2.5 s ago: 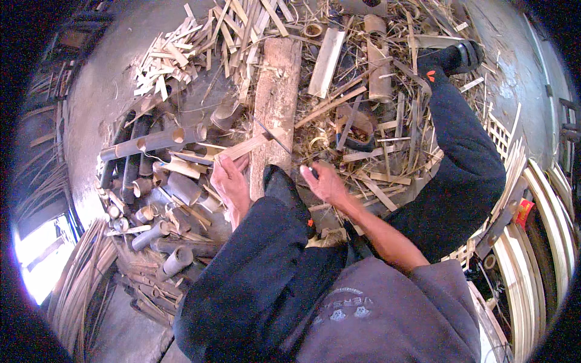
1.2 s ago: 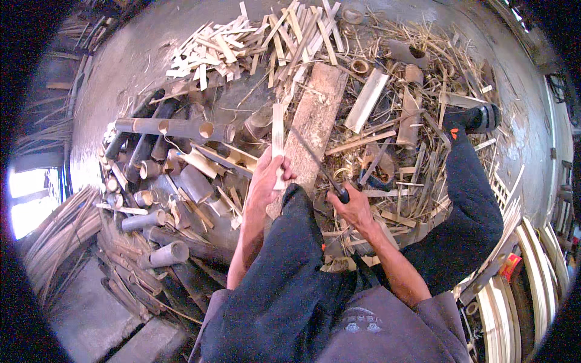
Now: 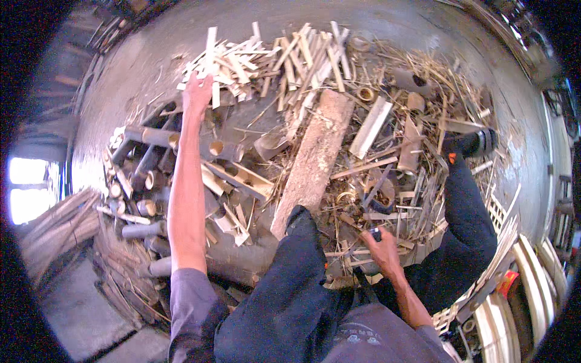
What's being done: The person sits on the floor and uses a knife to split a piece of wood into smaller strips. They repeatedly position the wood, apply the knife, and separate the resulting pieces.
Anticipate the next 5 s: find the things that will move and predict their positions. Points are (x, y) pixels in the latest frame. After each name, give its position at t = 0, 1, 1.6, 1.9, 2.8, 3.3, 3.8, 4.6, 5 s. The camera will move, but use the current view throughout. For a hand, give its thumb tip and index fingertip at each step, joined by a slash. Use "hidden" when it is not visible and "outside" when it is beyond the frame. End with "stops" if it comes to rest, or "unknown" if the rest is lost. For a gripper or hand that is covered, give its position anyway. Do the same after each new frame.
long knife with dark handle: (356, 223) (338, 206) (356, 179) (332, 160) (315, 162) (320, 153) (312, 146) (316, 166) (339, 190)
bamboo piece with brown outer skin: (370, 127) (362, 106) (306, 163) (301, 173) (308, 179) (313, 175) (306, 167) (312, 174) (306, 165)
left hand: (221, 70)/(207, 70) (362, 116)/(356, 107) (311, 165)/(304, 151) (307, 173)/(295, 178) (316, 181)/(312, 175) (321, 175)/(319, 161) (304, 171)/(306, 162) (310, 167)/(307, 160) (299, 151)/(296, 143)
right hand: (367, 233)/(372, 232) (344, 233)/(350, 232) (359, 225)/(364, 226) (343, 211)/(343, 210) (329, 200)/(326, 208) (334, 203)/(344, 199) (327, 193)/(335, 188) (325, 182)/(326, 196) (345, 203)/(348, 207)

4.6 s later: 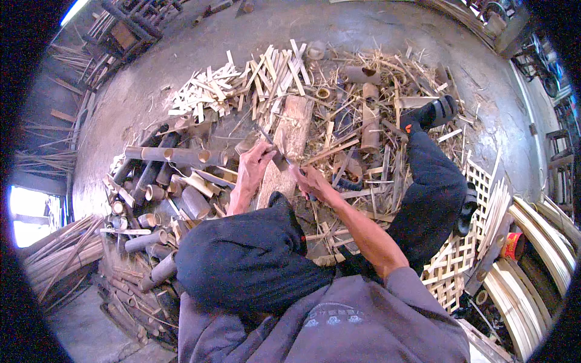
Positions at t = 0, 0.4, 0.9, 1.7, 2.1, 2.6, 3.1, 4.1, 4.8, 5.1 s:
long knife with dark handle: (282, 155) (309, 176) (281, 137) (280, 139) (283, 149) (277, 129) (289, 152) (271, 183) (308, 151) (298, 146)
bamboo piece with brown outer skin: (276, 158) (271, 153) (278, 156) (279, 157) (272, 154) (280, 146) (272, 153) (266, 163) (269, 148) (265, 133)
left hand: (273, 152)/(270, 147) (264, 143)/(261, 138) (281, 157)/(278, 149) (279, 156)/(280, 149) (272, 156)/(268, 146) (272, 140)/(271, 135) (262, 146)/(261, 141) (242, 167)/(242, 162) (271, 144)/(271, 141) (277, 149)/(276, 145)
right hand: (291, 167)/(296, 181) (314, 185)/(321, 191) (301, 168)/(304, 176) (298, 164)/(304, 175) (297, 167)/(307, 171) (302, 164)/(311, 162) (316, 179)/(323, 171) (300, 200)/(309, 205) (313, 183)/(320, 183) (317, 176)/(326, 170)

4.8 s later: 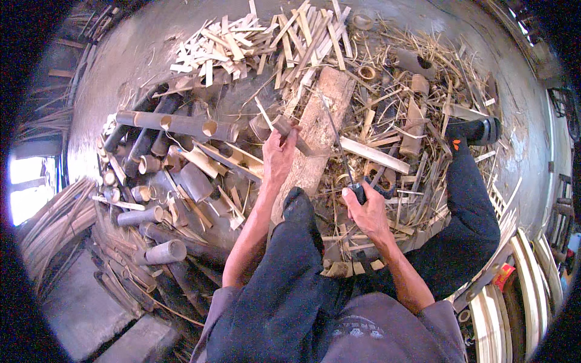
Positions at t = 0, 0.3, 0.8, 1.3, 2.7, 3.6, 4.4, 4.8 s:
long knife with dark handle: (342, 150) (330, 140) (290, 170) (293, 182) (294, 173) (339, 166) (274, 173) (310, 170)
bamboo piece with brown outer skin: (292, 136) (287, 112) (305, 142) (304, 143) (305, 139) (285, 154) (295, 170) (290, 173)
left hand: (295, 132)/(295, 127) (300, 136)/(299, 129) (302, 188)/(302, 175) (287, 175)/(296, 166) (303, 187)/(305, 172) (258, 153)/(253, 147) (266, 172)/(273, 178) (270, 179)/(274, 184)
right hand: (344, 193)/(349, 189) (350, 185)/(360, 177) (340, 169)/(348, 162) (338, 181)/(345, 170) (337, 179)/(341, 165) (348, 205)/(359, 196) (308, 209)/(314, 207) (321, 197)/(327, 199)

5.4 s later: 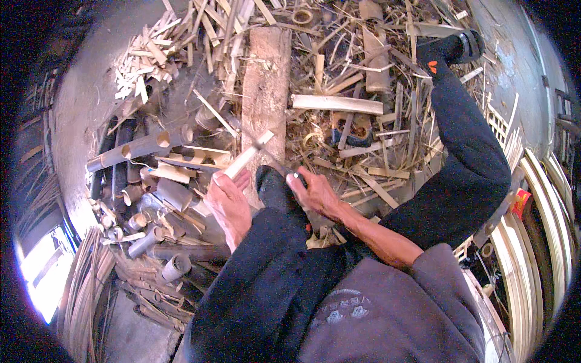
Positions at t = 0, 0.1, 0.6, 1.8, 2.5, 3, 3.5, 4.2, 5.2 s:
long knife with dark handle: (267, 154) (260, 166) (284, 144) (291, 144) (284, 153) (279, 118) (249, 120) (246, 120) (232, 116)
bamboo piece with brown outer skin: (245, 158) (249, 154) (227, 153) (243, 158) (243, 154) (249, 132) (264, 137) (267, 136) (259, 138)
left hand: (220, 173)/(237, 171) (220, 174)/(236, 174) (189, 166)/(201, 157) (216, 170)/(210, 166) (229, 164)/(217, 153) (244, 129)/(237, 112) (272, 145)/(265, 133) (275, 145)/(268, 131) (267, 147)/(257, 129)
right hand: (288, 181)/(298, 178) (294, 177)/(304, 177) (302, 168)/(312, 167) (304, 166)/(310, 168) (303, 168)/(310, 168) (305, 172)/(303, 142) (280, 153)/(282, 179) (275, 153)/(283, 180) (268, 170)/(262, 139)

